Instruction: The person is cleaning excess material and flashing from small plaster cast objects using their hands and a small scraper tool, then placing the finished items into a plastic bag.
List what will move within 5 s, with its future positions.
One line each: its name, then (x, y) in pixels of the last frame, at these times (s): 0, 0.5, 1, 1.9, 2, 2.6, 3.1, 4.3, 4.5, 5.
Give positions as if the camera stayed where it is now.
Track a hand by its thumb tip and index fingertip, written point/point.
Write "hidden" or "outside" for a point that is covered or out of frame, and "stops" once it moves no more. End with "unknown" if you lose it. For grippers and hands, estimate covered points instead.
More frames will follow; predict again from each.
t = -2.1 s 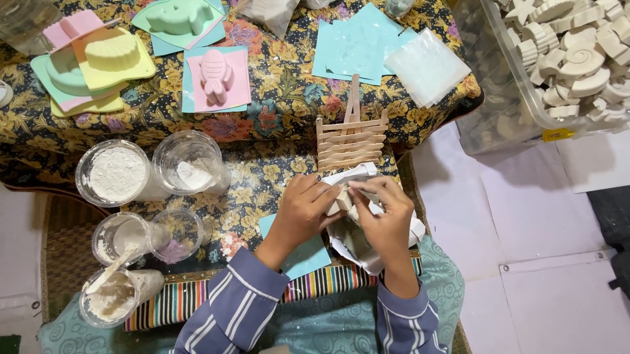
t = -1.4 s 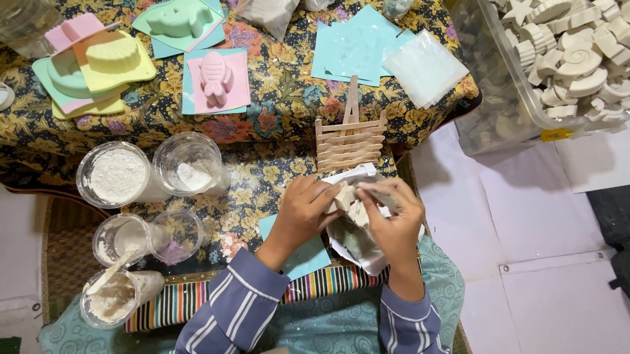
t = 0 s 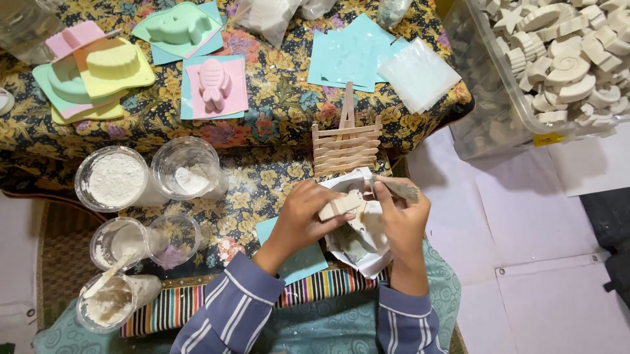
white plaster starfish: (341, 206) (327, 203) (343, 207) (345, 216) (344, 216) (348, 214) (348, 210) (346, 202) stops
small flat gray scraper: (397, 189) (389, 209) (394, 201) (380, 210) (380, 210) (380, 196) (382, 188) (375, 199) (376, 199) (378, 194)
left hand: (352, 217)/(344, 200) (326, 195)/(333, 196) (333, 205)/(339, 195) (335, 211)/(349, 201) (335, 211)/(349, 202) (338, 210)/(350, 200) (344, 214)/(351, 199) (347, 207)/(345, 191) stops
right hand: (376, 183)/(375, 180) (359, 211)/(360, 208) (370, 201)/(377, 199) (348, 214)/(356, 212) (347, 211)/(355, 210) (356, 197)/(361, 197) (355, 184)/(359, 185) (347, 192)/(353, 194) (358, 183)/(360, 189) (358, 183)/(361, 190)

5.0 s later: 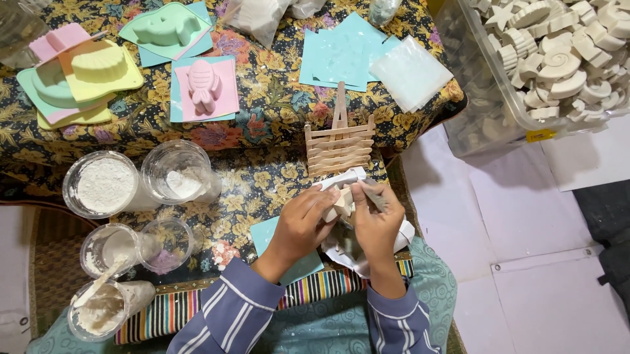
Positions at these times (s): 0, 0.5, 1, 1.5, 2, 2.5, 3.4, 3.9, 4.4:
white plaster starfish: (343, 203) (344, 205) (343, 208) (342, 206) (340, 203) (349, 202) (347, 217) (348, 217) (340, 205)
small flat gray scraper: (373, 197) (382, 197) (377, 205) (372, 205) (367, 205) (385, 206) (374, 207) (375, 205) (378, 202)
left hand: (341, 209)/(337, 196) (343, 211)/(336, 201) (343, 211)/(334, 204) (345, 211)/(337, 201) (341, 208)/(346, 201) (333, 210)/(337, 178) (348, 227)/(349, 202) (348, 226)/(349, 202) (342, 216)/(337, 193)
right hand: (353, 186)/(356, 193) (358, 186)/(362, 193) (354, 192)/(359, 198) (349, 193)/(354, 199) (349, 192)/(352, 198) (362, 189)/(370, 199) (354, 199)/(353, 200) (352, 195)/(355, 199) (350, 193)/(355, 193)

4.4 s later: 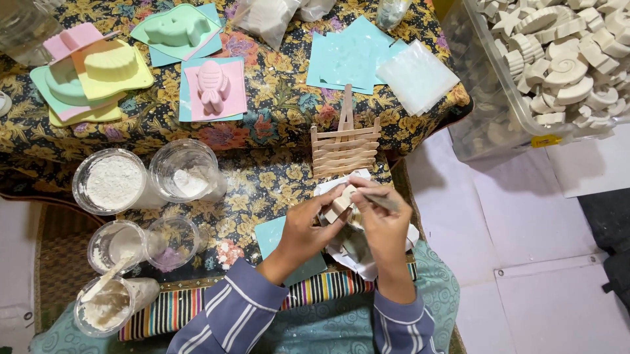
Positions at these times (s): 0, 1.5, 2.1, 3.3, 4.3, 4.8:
white plaster starfish: (343, 205) (342, 208) (346, 216) (343, 218) (342, 207) (338, 201)
small flat gray scraper: (380, 202) (370, 206) (402, 201) (372, 206) (385, 199) (381, 202)
left hand: (344, 215)/(339, 192) (344, 213)/(343, 199) (342, 206)/(350, 197) (342, 207)/(348, 210) (343, 216)/(335, 202) (345, 209)/(330, 199)
right hand: (352, 193)/(357, 192) (347, 192)/(353, 196) (377, 201)/(375, 200) (350, 205)/(357, 208) (366, 188)/(364, 184) (366, 185)/(365, 186)

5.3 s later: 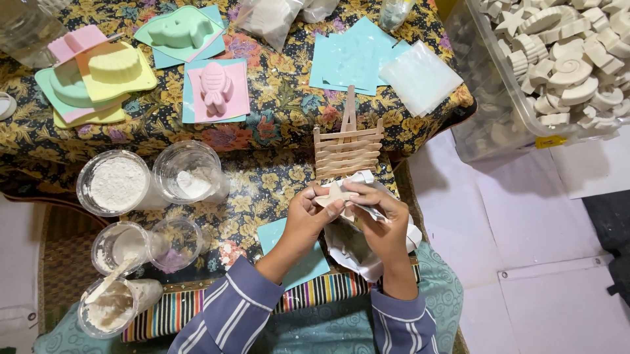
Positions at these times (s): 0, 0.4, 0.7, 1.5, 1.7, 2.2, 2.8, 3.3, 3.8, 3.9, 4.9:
small flat gray scraper: (368, 208) (382, 204) (368, 212) (378, 205) (377, 206) (399, 195) (365, 203) (368, 207) (387, 201) (371, 209) (391, 199)
left hand: (341, 202)/(331, 194) (341, 201)/(336, 198) (341, 202)/(337, 199) (343, 206)/(335, 195) (344, 207)/(335, 194) (343, 204)/(333, 177) (337, 200)/(330, 180) (345, 210)/(336, 185) stops
right hand: (343, 205)/(349, 205) (358, 195)/(360, 200) (345, 201)/(351, 206) (358, 189)/(358, 199) (354, 195)/(359, 205) (382, 189)/(383, 183) (339, 198)/(344, 196) (346, 197)/(354, 200) (368, 191)/(369, 199) (353, 195)/(360, 204) (368, 187)/(368, 196)

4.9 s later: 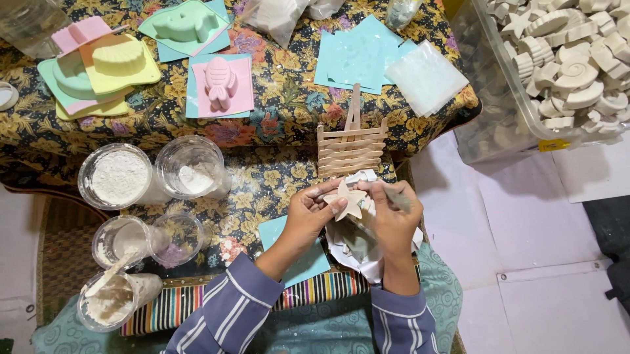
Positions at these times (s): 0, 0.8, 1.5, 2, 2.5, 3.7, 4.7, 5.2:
white plaster starfish: (348, 200) (364, 217) (338, 195) (341, 193) (329, 187) (343, 198) (348, 202) (351, 203)
small flat gray scraper: (396, 198) (408, 203) (363, 204) (373, 208) (392, 203) (377, 213) (380, 214) (389, 209)
left hand: (347, 202)/(340, 181) (355, 221)/(353, 205) (347, 208)/(338, 183) (346, 201)/(339, 176) (325, 189)/(321, 173) (348, 204)/(340, 190) (351, 212)/(344, 198) (350, 213)/(343, 196)
right hand: (372, 185)/(372, 194) (379, 191)/(382, 195) (344, 189)/(348, 191) (354, 191)/(359, 197) (364, 198)/(368, 199) (358, 196)/(362, 203) (363, 194)/(365, 201) (368, 192)/(370, 198)

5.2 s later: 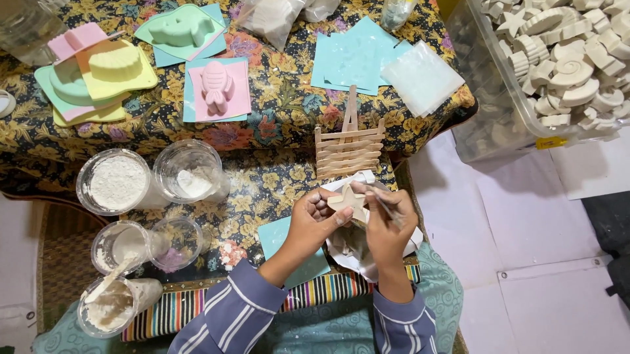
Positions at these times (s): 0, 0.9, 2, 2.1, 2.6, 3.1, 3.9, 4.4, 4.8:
white plaster starfish: (348, 204) (339, 197) (345, 195) (342, 193) (340, 192) (337, 196) (352, 209) (352, 196) (350, 197)
small flat gray scraper: (386, 208) (394, 207) (377, 210) (371, 214) (372, 209) (392, 195) hidden hidden hidden
left hand: (348, 213)/(341, 196) (345, 206)/(339, 200) (339, 200)/(346, 189) (337, 199)/(343, 187) (334, 196)/(338, 185) (343, 206)/(337, 184) (351, 217)/(350, 208) (334, 199)/(342, 190) (335, 197)/(343, 187)
right hand: (365, 192)/(368, 198) (370, 190)/(364, 196) (350, 202)/(356, 205) (344, 205)/(350, 207) (352, 196)/(357, 203) (370, 193)/(377, 190) (349, 230)/(352, 195) (345, 218)/(363, 182) (348, 216)/(353, 174)

